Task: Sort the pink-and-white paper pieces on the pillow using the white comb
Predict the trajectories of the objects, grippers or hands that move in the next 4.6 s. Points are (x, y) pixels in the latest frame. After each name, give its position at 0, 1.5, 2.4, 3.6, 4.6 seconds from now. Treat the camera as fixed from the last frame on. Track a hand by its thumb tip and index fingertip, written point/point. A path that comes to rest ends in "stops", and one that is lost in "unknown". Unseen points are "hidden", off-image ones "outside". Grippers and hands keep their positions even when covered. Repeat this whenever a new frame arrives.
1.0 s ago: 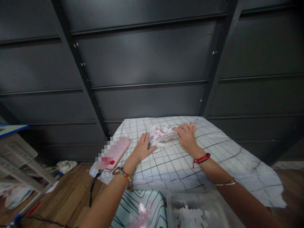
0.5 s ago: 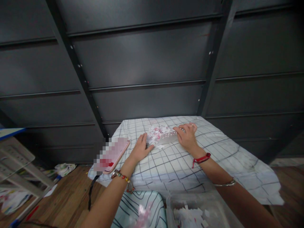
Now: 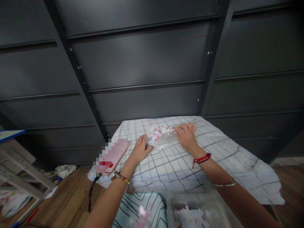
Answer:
right hand: (177, 131)/(173, 129) (172, 134)/(168, 133) (176, 131)/(171, 129) (176, 131)/(172, 130) (171, 133)/(167, 133)

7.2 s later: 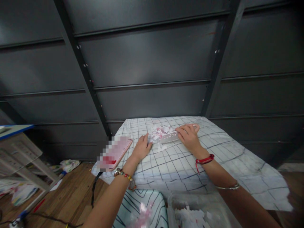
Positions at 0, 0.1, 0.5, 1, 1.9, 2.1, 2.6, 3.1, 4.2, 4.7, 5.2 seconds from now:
white comb: (171, 136) (172, 137) (173, 137) (172, 136) (171, 138) (173, 138) (174, 143) (178, 147) (203, 173) (178, 134) (163, 131)
small clump of white paper pieces: (162, 148) (162, 148) (162, 148) (162, 148) (162, 152) (164, 154) (166, 157) (172, 163) (195, 188) hidden hidden
left hand: (151, 142)/(148, 134) (151, 142)/(148, 134) (151, 142)/(148, 134) (151, 142)/(148, 134) (151, 142)/(148, 134) (151, 142)/(149, 134) (156, 148)/(155, 135) (159, 157)/(160, 138) (165, 167)/(170, 160) (146, 141)/(148, 137) (141, 143)/(144, 137)
right hand: (178, 131)/(175, 130) (179, 131)/(176, 130) (179, 131)/(176, 129) (180, 131)/(176, 129) (178, 133)/(174, 133) (180, 132)/(176, 132) (182, 137)/(178, 136) (188, 138)/(183, 138) (216, 162)/(211, 163) (188, 127)/(183, 126) (170, 126)/(166, 124)

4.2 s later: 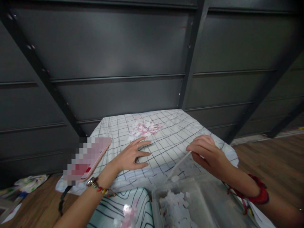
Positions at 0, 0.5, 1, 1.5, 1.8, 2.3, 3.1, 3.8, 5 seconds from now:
white comb: (181, 164) (157, 129) (142, 128) (143, 130) (144, 131) (145, 130) (143, 134) (144, 136) (149, 129)
pile of pink-and-white paper pieces: (145, 129) (141, 130) (139, 129) (138, 129) (139, 129) stops
left hand: (147, 164)/(151, 156) (126, 140)/(129, 136) (121, 143)/(124, 137) (122, 144)/(126, 138) stops
right hand: (191, 151)/(187, 153) (166, 121)/(162, 121) (149, 122)/(145, 120) (150, 125)/(146, 123) (151, 124)/(148, 124) (151, 124)/(148, 123) (150, 125)/(146, 126) (150, 126)/(148, 127) (155, 121)/(153, 122)

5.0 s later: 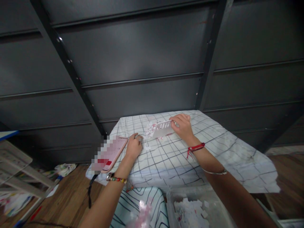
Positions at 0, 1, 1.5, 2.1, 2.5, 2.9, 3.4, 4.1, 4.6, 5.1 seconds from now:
white comb: (164, 129) (167, 128) (176, 126) (178, 127) (175, 127) (174, 127) (176, 130) (175, 133) (156, 129) (156, 130)
right hand: (171, 121)/(168, 122) (174, 120)/(171, 121) (183, 118)/(180, 119) (184, 118)/(181, 119) (181, 119)/(178, 119) (181, 119)/(178, 119) (183, 120)/(180, 122) (180, 122)/(177, 123) (163, 125)/(159, 124) (163, 126)/(159, 126)

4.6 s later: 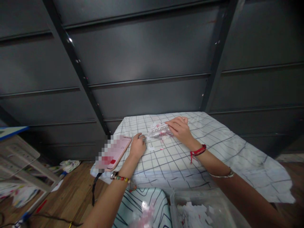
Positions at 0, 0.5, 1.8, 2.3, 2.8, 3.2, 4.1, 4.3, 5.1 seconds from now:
white comb: (161, 129) (161, 130) (161, 131) (162, 132) (161, 132) (162, 131) (167, 134) (166, 132) (170, 132)
right hand: (169, 125)/(165, 125) (169, 127)/(165, 126) (169, 127)/(165, 128) (170, 126)/(166, 126) (169, 126)/(165, 126) (170, 126)/(166, 125) (175, 125)/(173, 127) stops

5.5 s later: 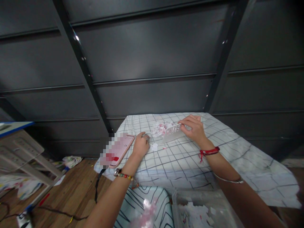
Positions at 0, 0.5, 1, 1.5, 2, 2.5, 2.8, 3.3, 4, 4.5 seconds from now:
white comb: (174, 132) (174, 129) (164, 135) (166, 134) (170, 141) (166, 142) (176, 146) (177, 150) (198, 155) (211, 165)
small clump of white paper pieces: (154, 147) (154, 147) (154, 148) (159, 151) (159, 150) (159, 153) (164, 158) (173, 162) (188, 168) hidden
left hand: (144, 142)/(149, 138) (144, 142)/(149, 138) (143, 143)/(149, 137) (143, 143)/(149, 137) (143, 143)/(150, 137) (144, 143)/(150, 137) (144, 143)/(150, 138) (144, 143)/(150, 137) (168, 161)/(176, 155) (169, 162)/(176, 155)
right hand: (181, 123)/(178, 124) (182, 122)/(179, 124) (171, 129)/(168, 130) (174, 127)/(170, 127) (180, 137)/(176, 136) (175, 137)/(171, 138) (188, 139)/(181, 141) (193, 139)/(184, 143) (215, 145)/(205, 149) (240, 157)/(225, 162)

